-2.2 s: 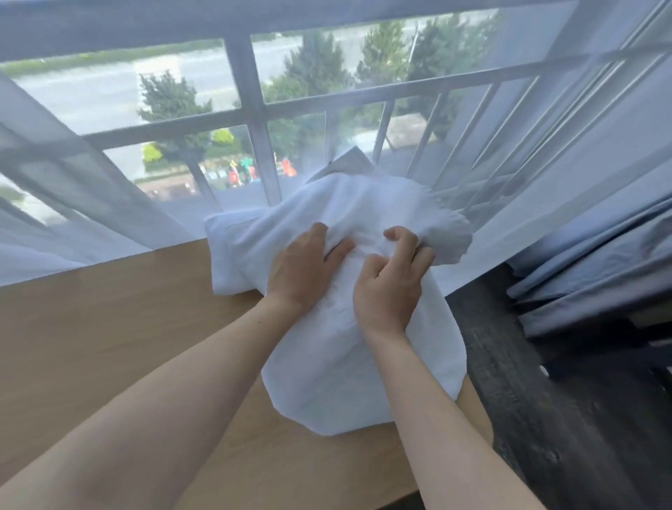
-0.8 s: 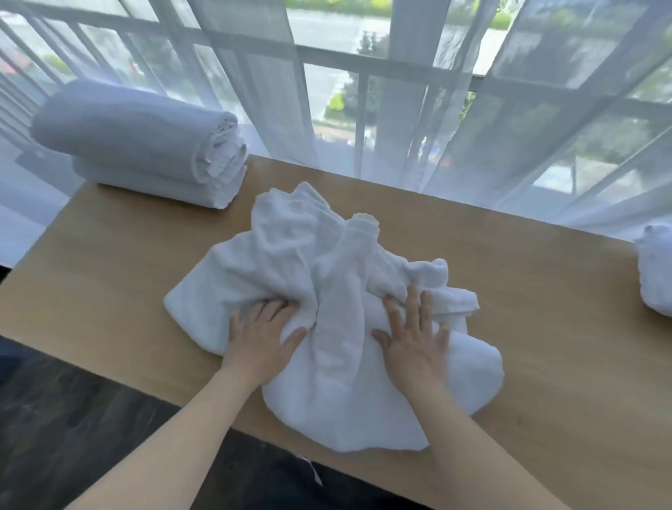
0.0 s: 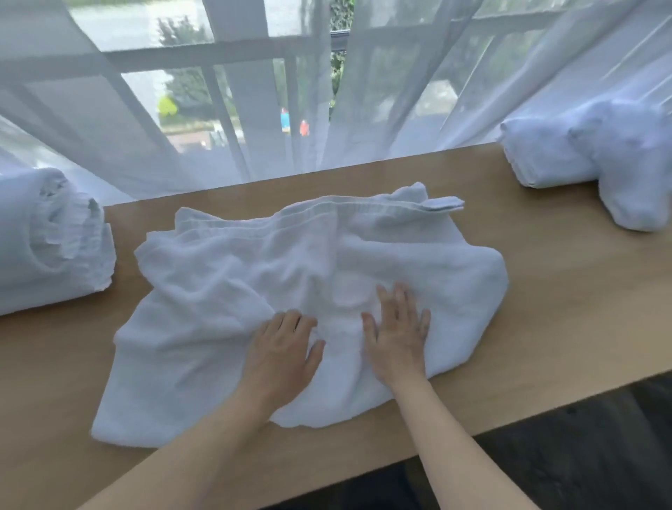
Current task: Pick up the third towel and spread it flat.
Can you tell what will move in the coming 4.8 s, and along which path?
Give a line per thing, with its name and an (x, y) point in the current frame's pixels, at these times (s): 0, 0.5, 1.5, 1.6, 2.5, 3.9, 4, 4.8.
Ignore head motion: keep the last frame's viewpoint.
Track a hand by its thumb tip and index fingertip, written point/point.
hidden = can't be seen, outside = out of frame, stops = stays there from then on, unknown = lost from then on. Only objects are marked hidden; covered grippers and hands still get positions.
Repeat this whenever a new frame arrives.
white hotel towel: (304, 310) (337, 286) (386, 264) (384, 267) (388, 289) (357, 284) (357, 285) (354, 293)
left hand: (319, 340)/(310, 329) (434, 225)/(427, 195) (461, 232)/(450, 205) (457, 253)/(445, 225) (333, 316)/(315, 287) (225, 251)/(229, 245) (200, 243)/(183, 249) (183, 332)/(178, 338)
right hand: (368, 311)/(380, 284) (481, 272)/(488, 286) (547, 264)/(555, 279) (553, 262)/(562, 269) (350, 314)/(354, 283) (267, 343)/(275, 309) stops

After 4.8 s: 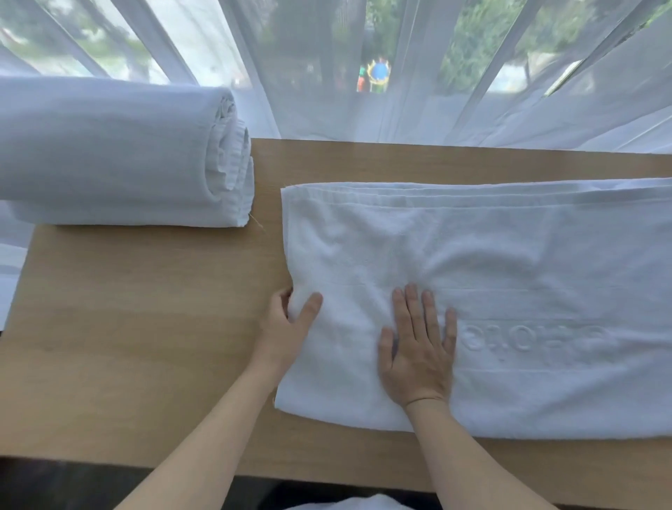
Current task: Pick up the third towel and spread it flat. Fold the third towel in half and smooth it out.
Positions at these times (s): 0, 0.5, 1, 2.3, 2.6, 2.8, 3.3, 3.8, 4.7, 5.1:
white hotel towel: (514, 308) (505, 315) (511, 308) (513, 315) (498, 303) stops
left hand: (318, 292)/(304, 293) (326, 341)/(321, 328) (330, 223)/(319, 216) (299, 316)/(280, 322) (395, 347)/(384, 309) (447, 361)/(451, 323) (416, 231)/(416, 199) (417, 232)/(412, 197) (371, 276)/(353, 239) (333, 207)/(309, 179)
right hand: (388, 328)/(404, 291) (377, 330)/(402, 289) (383, 329)/(405, 288) (381, 334)/(394, 290) (464, 332)/(488, 296) (468, 339)/(487, 301) (466, 340)/(486, 301) (466, 340)/(487, 301) (474, 338)/(488, 299) (474, 340)/(488, 301)

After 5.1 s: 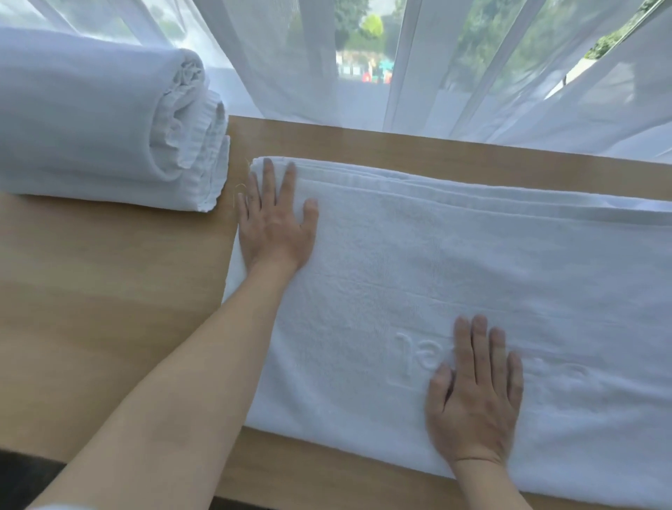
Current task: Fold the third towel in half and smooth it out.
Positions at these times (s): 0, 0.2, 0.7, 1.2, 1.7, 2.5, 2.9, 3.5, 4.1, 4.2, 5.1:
left hand: (307, 199)/(285, 166) (304, 196)/(279, 163) (401, 389)/(389, 338) (319, 358)/(292, 308) (273, 340)/(242, 296) (460, 293)/(450, 240) (516, 317)/(500, 262) (510, 310)/(494, 262) (508, 310)/(496, 261) (509, 309)/(496, 260) (520, 313)/(499, 260)
right hand: (451, 367)/(473, 323) (450, 367)/(472, 322) (451, 366)/(471, 323) (451, 366)/(472, 322) (454, 366)/(475, 323) (454, 364)/(471, 324) (536, 298)/(538, 257) (557, 272)/(565, 230) outside outside outside

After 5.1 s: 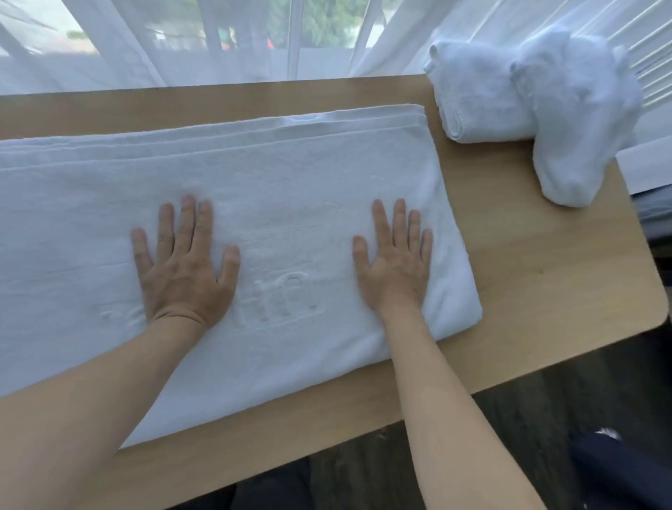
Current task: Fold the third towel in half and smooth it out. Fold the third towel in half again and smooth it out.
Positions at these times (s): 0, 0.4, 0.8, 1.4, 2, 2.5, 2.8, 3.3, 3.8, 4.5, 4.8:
white hotel towel: (194, 268) (194, 268) (194, 268) (194, 268) (194, 268) (260, 237) (254, 238) (200, 254) (115, 288) (41, 310) (23, 303)
left hand: (228, 248)/(199, 204) (230, 247)/(197, 202) (225, 246)/(199, 201) (219, 242)/(196, 200) (336, 239)/(320, 190) (441, 157)/(429, 118) (438, 146)/(424, 112) (398, 97)/(368, 93) (70, 123)/(72, 121) outside outside
right hand: (362, 237)/(384, 202) (390, 236)/(431, 212) (302, 293)/(324, 253) (421, 271)/(449, 248) (421, 271)/(449, 249) (449, 248)/(451, 268) (442, 235)/(440, 261) (346, 226)/(372, 251) outside/(59, 362) outside outside

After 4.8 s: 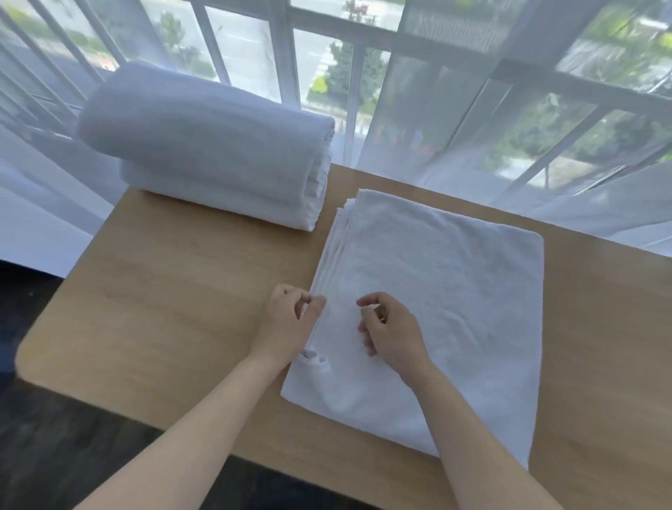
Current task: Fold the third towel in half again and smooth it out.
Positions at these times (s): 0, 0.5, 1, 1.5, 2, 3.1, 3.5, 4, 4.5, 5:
white hotel towel: (425, 321) (420, 322) (421, 321) (413, 314) (414, 318) (430, 316) stops
left hand: (321, 296)/(315, 309) (309, 390)/(296, 395) (317, 379)/(299, 379) (292, 375)/(284, 393) (308, 371)/(284, 363) (465, 286)/(468, 252) (464, 233)/(462, 208) (506, 272)/(516, 245) (437, 299)/(426, 262) (371, 324)/(367, 286)
right hand: (367, 308)/(358, 306) (356, 269)/(336, 243) (364, 227)/(353, 215) (354, 214)/(346, 208) (385, 305)/(395, 275) (475, 360)/(497, 331) stops

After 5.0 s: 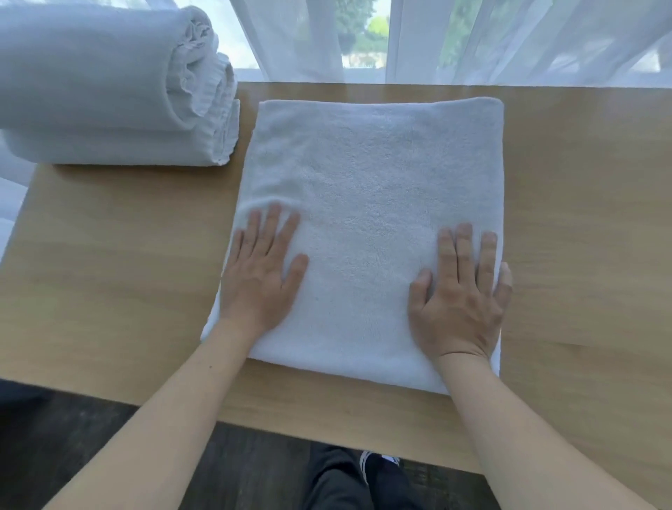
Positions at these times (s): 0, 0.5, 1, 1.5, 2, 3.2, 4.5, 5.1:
white hotel towel: (365, 233) (365, 233) (365, 233) (365, 233) (371, 233) (424, 200) stops
left hand: (300, 256)/(292, 215) (326, 148)/(319, 113) (398, 297)/(394, 255) (288, 294)/(261, 257) (302, 278)/(280, 240) (347, 214)/(361, 184) (399, 260)/(401, 221) (371, 139)/(356, 106)
right hand: (431, 271)/(455, 232) (433, 273)/(457, 233) (442, 274)/(457, 233) (439, 270)/(452, 232) (438, 295)/(459, 262) (400, 265)/(409, 225) (415, 245)/(430, 205) (416, 235)/(431, 194)

